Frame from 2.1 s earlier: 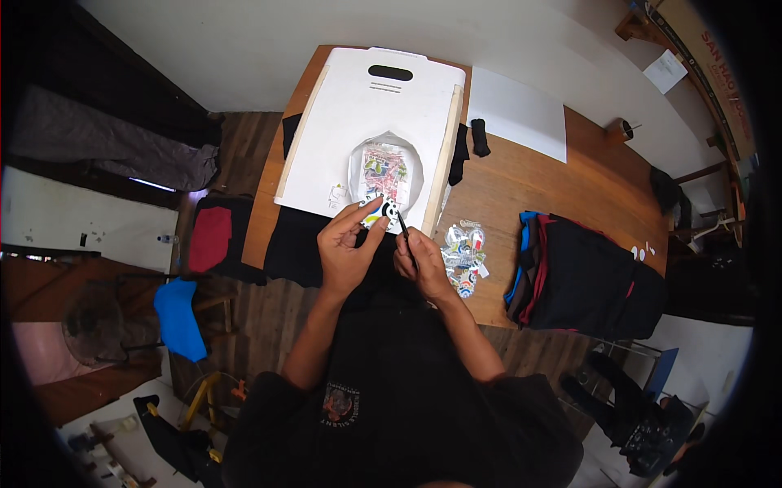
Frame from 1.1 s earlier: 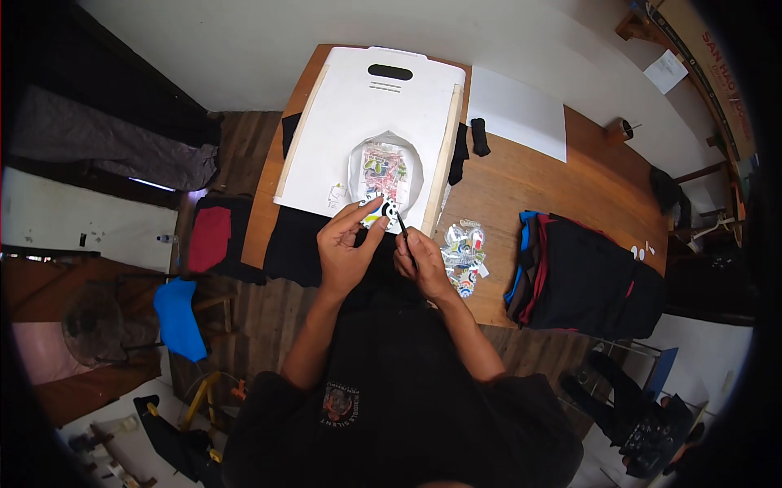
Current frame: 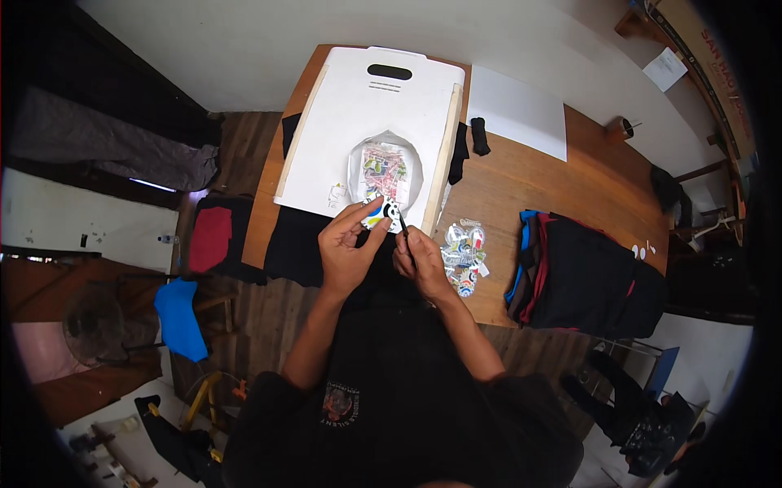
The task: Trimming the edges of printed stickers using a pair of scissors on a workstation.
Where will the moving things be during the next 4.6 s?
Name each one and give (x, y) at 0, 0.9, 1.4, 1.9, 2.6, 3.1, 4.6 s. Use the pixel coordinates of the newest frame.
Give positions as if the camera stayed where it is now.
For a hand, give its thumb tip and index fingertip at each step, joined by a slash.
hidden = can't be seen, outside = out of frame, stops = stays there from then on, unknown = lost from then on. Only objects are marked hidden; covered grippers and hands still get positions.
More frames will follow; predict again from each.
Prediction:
blue, yellow and black printed sticker: (384, 215) (384, 215) (384, 216) (384, 217) (385, 216) (384, 216) (364, 223)

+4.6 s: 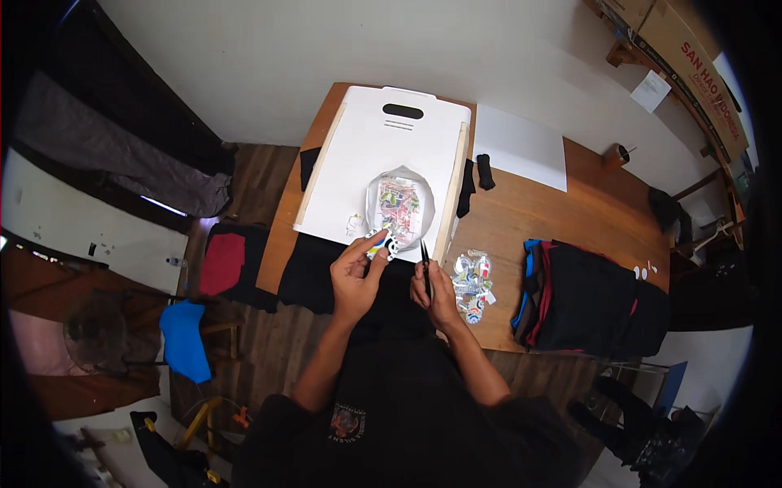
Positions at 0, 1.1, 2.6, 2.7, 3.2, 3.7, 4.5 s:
black thread snip scissors: (425, 264) (401, 262) hidden (384, 249) stops
blue, yellow and black printed sticker: (382, 246) (357, 230) (364, 224) stops
left hand: (380, 249)/(379, 227) (354, 234)/(355, 211) (360, 229)/(364, 207) (360, 228)/(364, 205) (363, 225)/(367, 203) (364, 231)/(369, 209) (364, 232)/(368, 209)
right hand: (429, 259)/(413, 276) (404, 253)/(385, 256) unknown

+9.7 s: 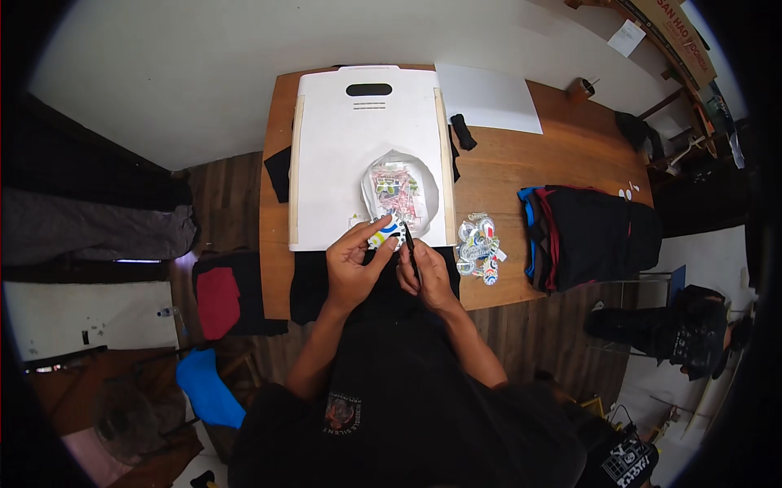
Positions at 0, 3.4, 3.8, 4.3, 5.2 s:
left hand: (388, 239)/(385, 211) (387, 242)/(383, 217) (378, 233)/(372, 210) stops

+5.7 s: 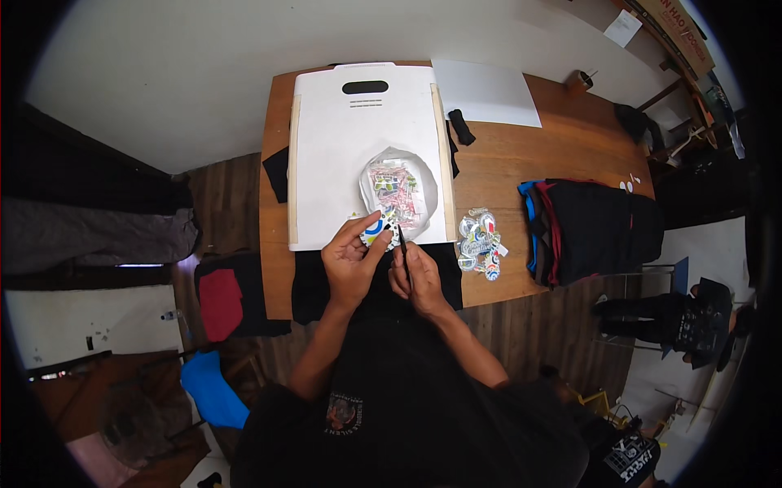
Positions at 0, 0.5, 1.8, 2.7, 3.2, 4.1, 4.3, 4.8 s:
black thread snip scissors: (403, 248) (406, 245) (442, 233) (442, 235) (432, 250) (499, 247) stops
blue, yellow and black printed sticker: (378, 228) (378, 228) (399, 235) (402, 233) (404, 247) (487, 240) (482, 243) hidden
left hand: (382, 232)/(374, 207) (378, 232)/(373, 207) (381, 228)/(377, 215) (384, 230)/(380, 221) (387, 243)/(384, 237) (412, 278)/(412, 257) unknown
right hand: (408, 246)/(391, 262) (411, 245)/(391, 259) (406, 228)/(407, 232) (412, 231)/(412, 235) (404, 250)/(409, 245) (484, 239)/(488, 240) (479, 244)/(483, 247) (478, 240)/(489, 236)

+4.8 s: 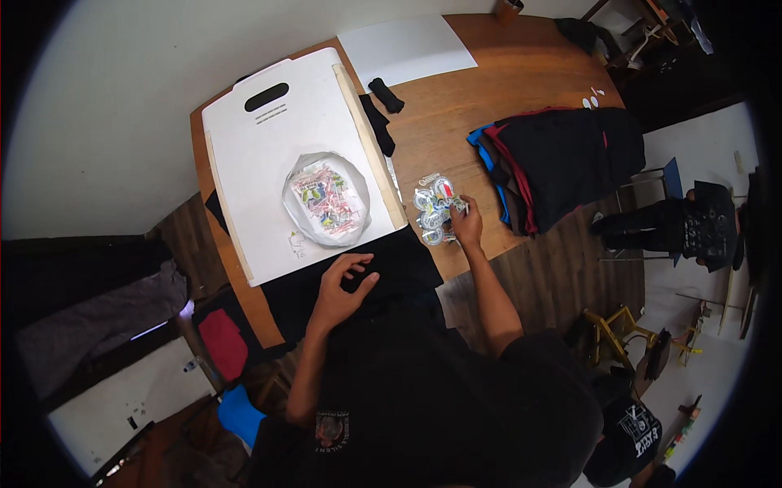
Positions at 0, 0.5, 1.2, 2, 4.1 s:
black thread snip scissors: (463, 207) (429, 203) (409, 195) (377, 216) (348, 248)
round white printed sticker: hidden (424, 202) (384, 198) (336, 225) hidden
left hand: (370, 276)/(365, 257) (367, 277)/(362, 259) (366, 237)/(345, 210) (330, 239)/(326, 225) unknown
right hand: (444, 205)/(455, 196) (415, 204)/(422, 190) (369, 201)/(388, 190) (343, 227)/(352, 227) (352, 245)/(340, 266)

